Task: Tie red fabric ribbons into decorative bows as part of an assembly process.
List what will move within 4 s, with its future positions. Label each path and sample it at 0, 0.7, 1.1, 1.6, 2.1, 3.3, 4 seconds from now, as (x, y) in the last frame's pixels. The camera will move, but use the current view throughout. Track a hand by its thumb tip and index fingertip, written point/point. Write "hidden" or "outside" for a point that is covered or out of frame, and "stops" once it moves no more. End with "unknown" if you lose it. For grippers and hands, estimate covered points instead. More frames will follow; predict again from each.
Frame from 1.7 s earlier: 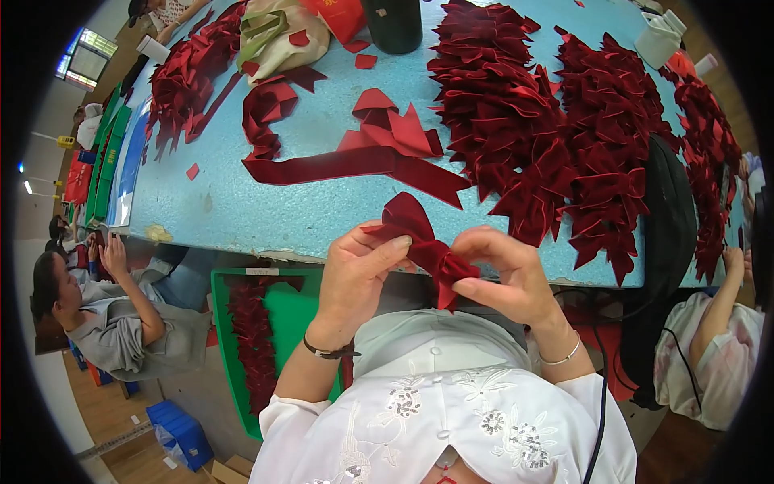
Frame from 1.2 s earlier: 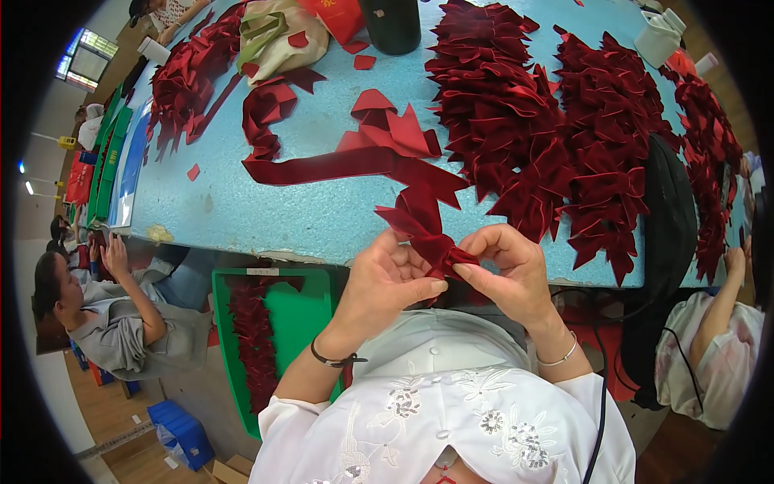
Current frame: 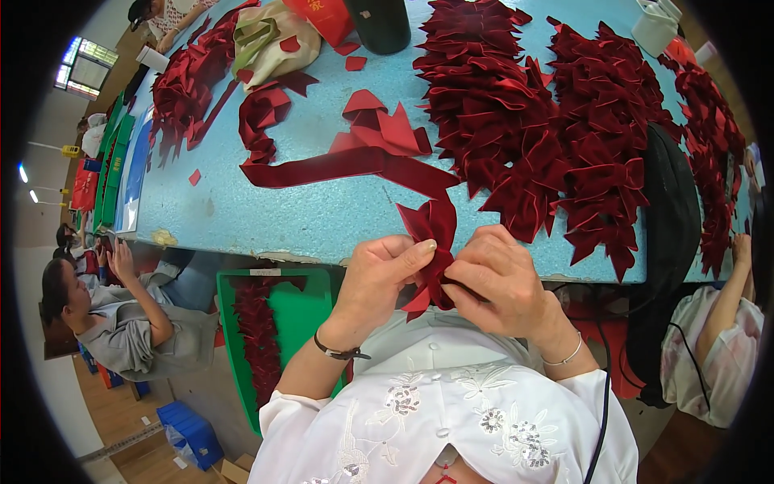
left hand: (426, 238)/(425, 264) (451, 285)/(451, 266) (436, 289)/(439, 252) (436, 289)/(437, 243) (434, 286)/(439, 246) (435, 268)/(439, 239) (439, 269)/(432, 240)

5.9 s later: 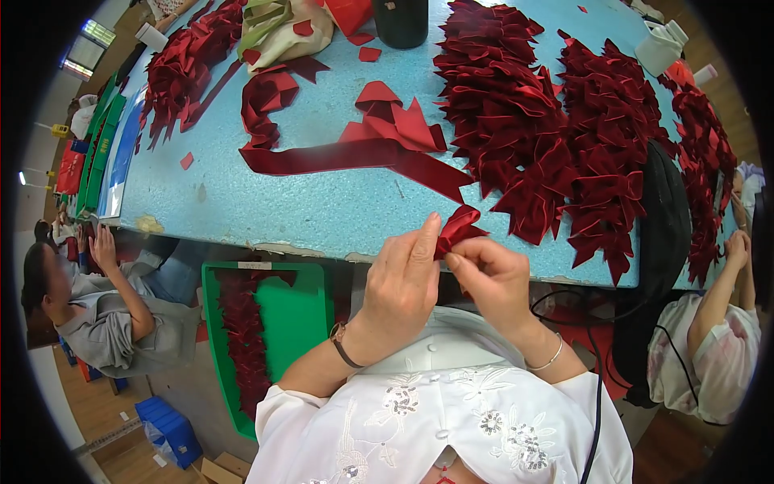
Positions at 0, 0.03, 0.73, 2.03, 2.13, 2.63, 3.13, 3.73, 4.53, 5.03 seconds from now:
dark red velvet ribbon bow: (451, 237) (451, 237) (457, 226) (451, 227) (450, 227) (450, 227) (447, 235) (462, 259) (456, 245) (448, 235)
left hand: (431, 256)/(439, 221) (429, 254)/(436, 219) (428, 247)/(441, 215) (428, 250)/(439, 224) (426, 248)/(435, 224) (425, 249)/(438, 225) (428, 245)/(441, 222) (462, 269)/(463, 244) (458, 261)/(431, 218) (444, 253)/(421, 213)
right hand: (452, 263)/(458, 257) (451, 261)/(458, 254) (453, 252)/(462, 242) (451, 248)/(451, 243) (452, 248)/(452, 244) (451, 250)/(450, 242) (452, 244)/(444, 246) (484, 241)/(482, 231) (467, 250)/(471, 239) (460, 245)/(463, 233)

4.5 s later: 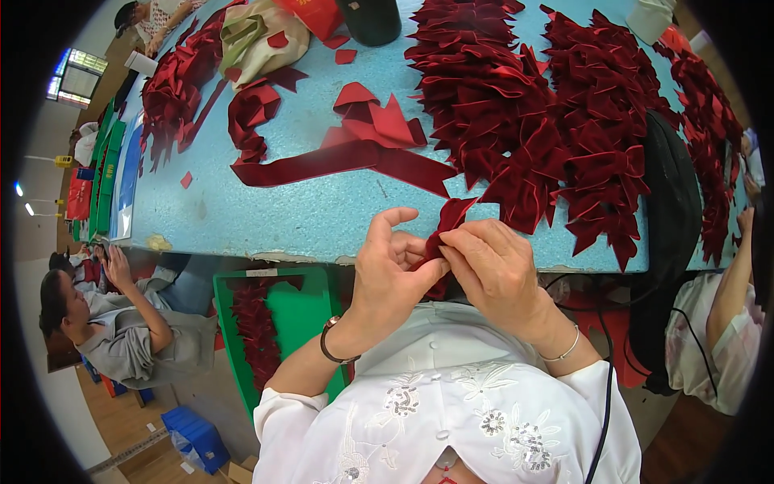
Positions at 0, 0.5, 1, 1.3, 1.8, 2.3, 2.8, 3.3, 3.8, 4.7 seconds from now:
left hand: (445, 259)/(416, 217) (432, 251)/(404, 212) (436, 254)/(409, 213) (439, 249)/(414, 210) (440, 249)/(421, 213) (438, 248)/(421, 212) (441, 251)/(419, 210) (448, 259)/(430, 218) (444, 262)/(415, 214) (443, 254)/(438, 216)
right hand: (452, 247)/(453, 236) (446, 242)/(445, 230) (447, 247)/(450, 244) (452, 235)/(453, 227) (451, 239)/(450, 231) (450, 244)/(451, 238) (466, 216)/(465, 211) (470, 248)/(471, 233) (461, 254)/(462, 245) (463, 232)/(466, 242)

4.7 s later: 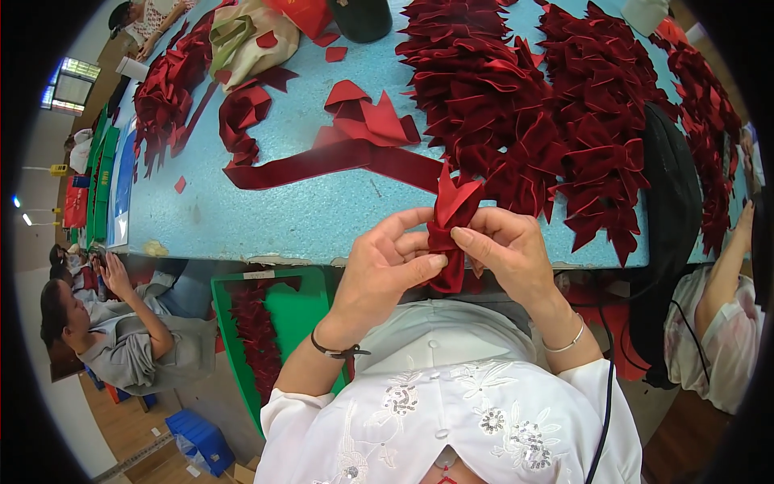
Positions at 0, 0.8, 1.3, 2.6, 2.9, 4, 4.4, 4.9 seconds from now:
dark red velvet ribbon bow: (445, 237) (433, 248) (436, 248) (436, 250) (434, 249) (426, 248) (440, 251) (454, 254)
left hand: (440, 254)/(435, 215) (429, 244)/(430, 248) (434, 245)/(436, 248) (439, 281)/(443, 226) (435, 280)/(419, 216) (426, 260)/(432, 236) (435, 255)/(446, 247) (438, 243)/(466, 251)
right hand: (460, 232)/(464, 241) (462, 260)/(463, 251) (463, 256)/(459, 255) (458, 267)/(460, 259) (455, 272)/(451, 260) (443, 282)/(436, 275) (467, 248)/(462, 225) (468, 243)/(462, 229)

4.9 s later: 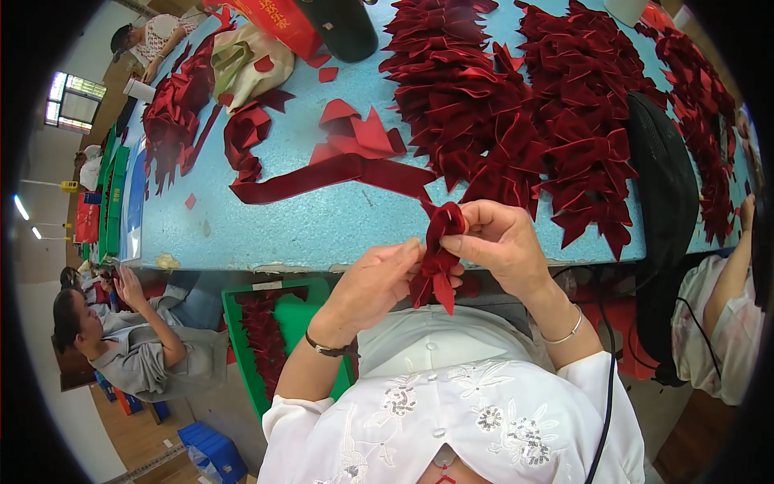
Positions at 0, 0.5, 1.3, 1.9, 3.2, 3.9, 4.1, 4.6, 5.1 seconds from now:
dark red velvet ribbon bow: (438, 255) (422, 260) (412, 256) (421, 238) (416, 239) (417, 246) (417, 252) (424, 255) (423, 266)
left hand: (422, 246)/(452, 253) (426, 276)/(430, 264) (416, 281)/(415, 262) (420, 266)/(412, 228) (406, 249)/(401, 233) (397, 242)/(402, 236) (391, 246)/(397, 244) (410, 249)/(410, 232) (412, 232)/(417, 220)
right hand: (450, 244)/(445, 232) (455, 242)/(458, 240) (451, 253)/(445, 240) (437, 263)/(439, 240) (425, 249)/(426, 231) (425, 250)/(420, 240) (431, 251)/(421, 242) (421, 261)/(417, 252) (426, 273)/(416, 259)

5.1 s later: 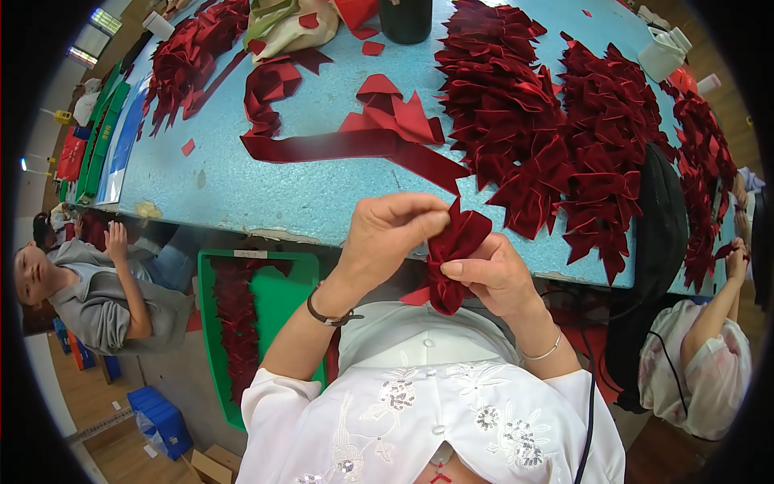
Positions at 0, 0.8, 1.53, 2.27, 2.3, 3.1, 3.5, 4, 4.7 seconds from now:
dark red velvet ribbon bow: (447, 257) (467, 247) (477, 244) (468, 235) (468, 234) (476, 215) (440, 222) (472, 212) (457, 214)
left hand: (441, 221)/(447, 211) (424, 274)/(419, 256) (404, 253)/(410, 242) (424, 236)/(431, 228) (423, 233)/(432, 226) (430, 229)/(422, 222) (403, 219)/(402, 211) (441, 237)/(424, 219) (424, 251)/(425, 229)
right hand: (451, 264)/(442, 249) (477, 232)/(483, 242) (492, 247)/(482, 227) (464, 245)/(462, 224) (464, 243)/(462, 223) (460, 210)/(451, 209) (433, 227)/(437, 202) (471, 216)/(473, 208) (471, 199)/(451, 213)

